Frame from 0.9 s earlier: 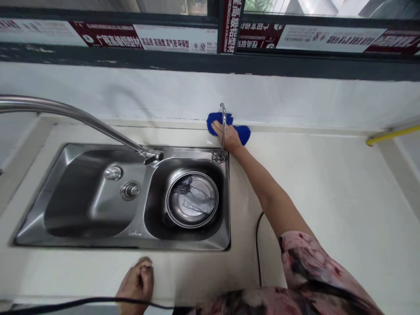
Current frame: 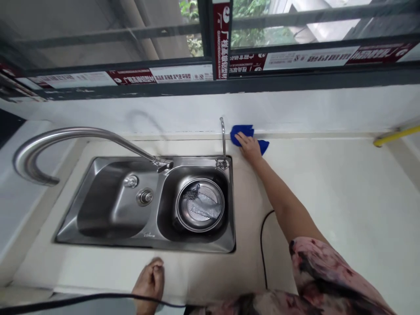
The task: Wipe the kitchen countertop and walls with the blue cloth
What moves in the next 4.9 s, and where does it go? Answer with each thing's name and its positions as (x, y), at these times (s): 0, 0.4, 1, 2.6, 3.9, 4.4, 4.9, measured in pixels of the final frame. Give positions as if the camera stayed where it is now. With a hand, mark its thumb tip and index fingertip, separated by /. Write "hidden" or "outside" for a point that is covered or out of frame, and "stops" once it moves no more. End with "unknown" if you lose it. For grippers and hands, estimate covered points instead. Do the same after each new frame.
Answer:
blue cloth: (248, 138) (257, 149) (243, 147) hidden (162, 147) (189, 146) (189, 151)
left hand: (156, 267)/(160, 264) (156, 266)/(161, 261) (131, 264)/(136, 259) (136, 262)/(139, 259) (137, 269)/(143, 267) (137, 266)/(142, 263) (140, 262)/(143, 258)
right hand: (240, 146)/(235, 136) (243, 155)/(242, 144) (230, 151)/(225, 145) unknown

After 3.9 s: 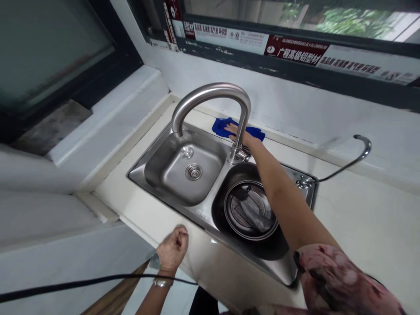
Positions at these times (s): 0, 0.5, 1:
blue cloth: (237, 130) (269, 142) (272, 147)
left hand: (181, 232)/(184, 233) (183, 231)/(186, 230) (186, 229)/(188, 226)
right hand: (230, 136)/(224, 131) (257, 157)/(251, 138) (282, 145)/(279, 143)

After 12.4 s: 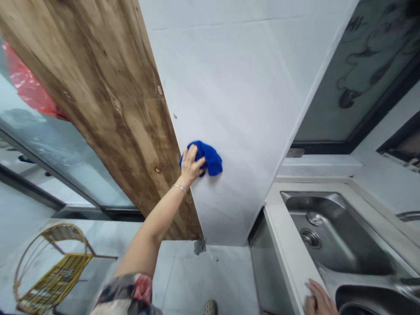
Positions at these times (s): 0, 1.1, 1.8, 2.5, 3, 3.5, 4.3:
blue cloth: (204, 158) (195, 15) (282, 139) (244, 192) (203, 125) (201, 139) (216, 194)
left hand: (206, 164)/(203, 157) (206, 36)/outside (284, 153)/(292, 143) (243, 193)/(248, 197) (205, 144)/(205, 126) (208, 154)/(202, 138) (216, 198)/(219, 199)

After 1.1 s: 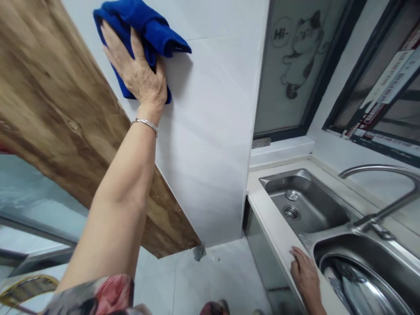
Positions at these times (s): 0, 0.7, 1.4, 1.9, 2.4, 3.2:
blue cloth: (139, 39) (246, 134) (227, 188) (173, 134) (176, 147) (202, 196)
left hand: (155, 56)/(133, 26) (250, 146)/(254, 136) (226, 190)/(231, 192) (180, 152)/(176, 134) (186, 160)/(176, 146) (202, 200)/(206, 200)

